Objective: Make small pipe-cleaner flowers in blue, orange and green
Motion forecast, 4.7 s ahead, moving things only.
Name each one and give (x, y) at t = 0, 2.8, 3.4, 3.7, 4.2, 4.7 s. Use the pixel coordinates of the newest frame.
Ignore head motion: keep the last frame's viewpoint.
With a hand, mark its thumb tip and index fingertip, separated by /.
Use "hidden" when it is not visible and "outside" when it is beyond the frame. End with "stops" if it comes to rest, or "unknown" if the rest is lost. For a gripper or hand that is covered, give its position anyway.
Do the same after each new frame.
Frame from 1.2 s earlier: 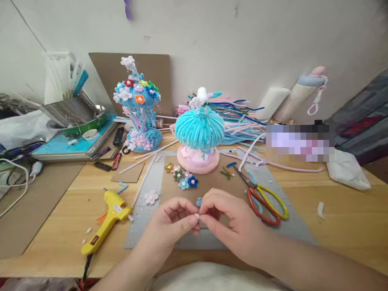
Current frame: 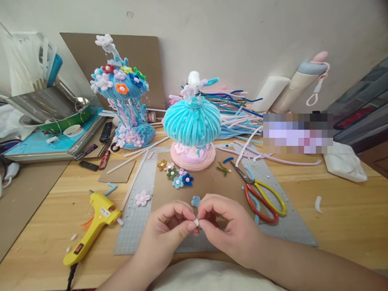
yellow hot glue gun: (100, 217) outside outside (119, 248) (96, 215) (98, 213)
small white flower center: (196, 222) (214, 244) (214, 243) (215, 213) (202, 197) (203, 191)
left hand: (197, 221)/(195, 222) outside outside unknown
right hand: (201, 222)/(201, 227) (209, 246)/(218, 244) (208, 245)/(218, 243) (209, 212)/(216, 214) (205, 198)/(206, 200) (204, 192)/(207, 193)

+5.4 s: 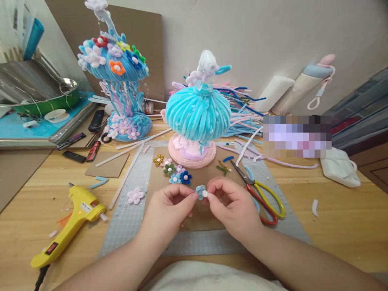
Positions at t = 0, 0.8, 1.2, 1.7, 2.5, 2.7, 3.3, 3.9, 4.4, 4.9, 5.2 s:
small white flower center: (205, 194) (202, 195) (200, 196) (199, 192) (199, 193) (199, 193) (198, 193) stops
left hand: (201, 192)/(196, 198) (199, 198)/(192, 204) (195, 202)/(194, 208) (197, 190)/(192, 197) (197, 195)/(197, 192) (195, 194)/(197, 192) (194, 196)/(197, 197) (191, 195)/(198, 198) (192, 196)/(197, 201) (192, 185)/(189, 185) (204, 196)/(199, 196)
right hand: (207, 196)/(208, 197) (209, 197)/(208, 200) (207, 200)/(206, 203) (207, 188)/(206, 197) (203, 188)/(199, 188) (203, 189)/(198, 189) (203, 193)/(200, 189) (202, 198)/(200, 191) (202, 199)/(200, 192) (202, 194)/(200, 190) (202, 193)/(202, 192)

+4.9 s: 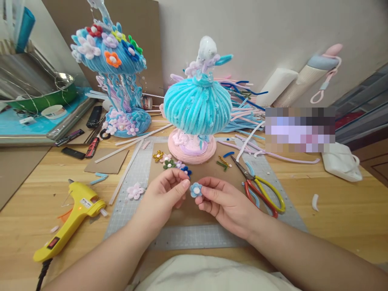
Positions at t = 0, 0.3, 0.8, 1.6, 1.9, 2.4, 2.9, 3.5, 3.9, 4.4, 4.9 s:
left hand: (192, 180)/(189, 181) (203, 191)/(198, 191) (202, 191)/(199, 191) (198, 190)/(196, 193) (199, 189)/(198, 191) (200, 187)/(196, 186) (199, 186)/(195, 187) (196, 191)/(195, 195) (197, 193)/(196, 195) (193, 198)/(193, 205) (193, 197)/(193, 204)
right hand: (201, 189)/(199, 185) (201, 188)/(202, 188) (199, 191)/(201, 190) (202, 184)/(202, 191) (195, 194)/(199, 196) (203, 183)/(203, 190) (197, 190)/(200, 193) (195, 192)/(197, 193) (197, 193)/(202, 197) (197, 197)/(201, 203) (198, 198)/(201, 202)

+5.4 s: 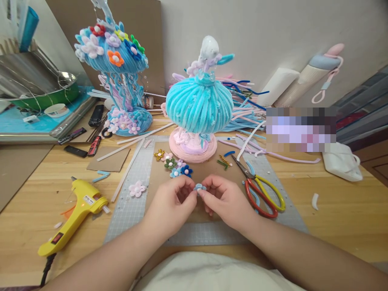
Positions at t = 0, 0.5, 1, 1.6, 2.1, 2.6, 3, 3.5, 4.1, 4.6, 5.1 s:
left hand: (195, 192)/(195, 195) (192, 194)/(189, 199) (193, 195)/(190, 201) (197, 188)/(193, 193) (197, 190)/(195, 193) (199, 198)/(208, 185) (197, 194)/(203, 190) (196, 193)/(198, 188) (204, 190)/(198, 192) (202, 188)/(198, 190) (196, 193)/(193, 200)

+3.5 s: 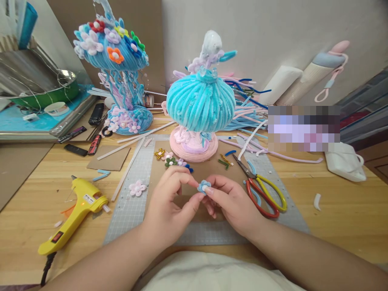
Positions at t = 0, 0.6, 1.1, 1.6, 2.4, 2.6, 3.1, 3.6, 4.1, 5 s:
small white flower center: (204, 188) (203, 191) (204, 189) (201, 190) (197, 198) (199, 198) (204, 186) hidden hidden (208, 188)
light blue pipe-cleaner flower: (204, 187) (204, 190) (204, 187) (201, 188) (198, 198) (199, 198) (204, 187) hidden hidden (208, 188)
left hand: (197, 193)/(199, 187) (205, 190)/(199, 191) (203, 188)/(199, 190) (197, 193)/(193, 200) (201, 194)/(192, 199) (198, 193)/(195, 198) (196, 190)/(192, 190) (206, 201)/(198, 205) (206, 208)/(197, 212) (162, 190)/(160, 194)
right hand: (204, 187)/(204, 192) (203, 194)/(203, 198) (203, 189)/(203, 195) (200, 192)/(200, 196) (196, 200)/(197, 196) (200, 198)/(200, 194) (205, 187)/(204, 185) (207, 206)/(206, 206) (206, 207)/(211, 215) (217, 182)/(227, 195)

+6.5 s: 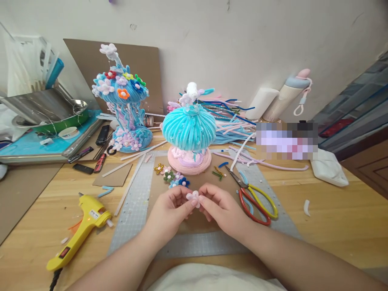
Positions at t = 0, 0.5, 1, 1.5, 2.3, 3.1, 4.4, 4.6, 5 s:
right hand: (197, 196)/(198, 203) (196, 198)/(202, 210) (194, 204)/(197, 211) (195, 195)/(198, 203) (197, 192)/(201, 209) (197, 195)/(200, 208) (195, 198)/(199, 206) (194, 197)/(199, 208) (195, 198)/(200, 210)

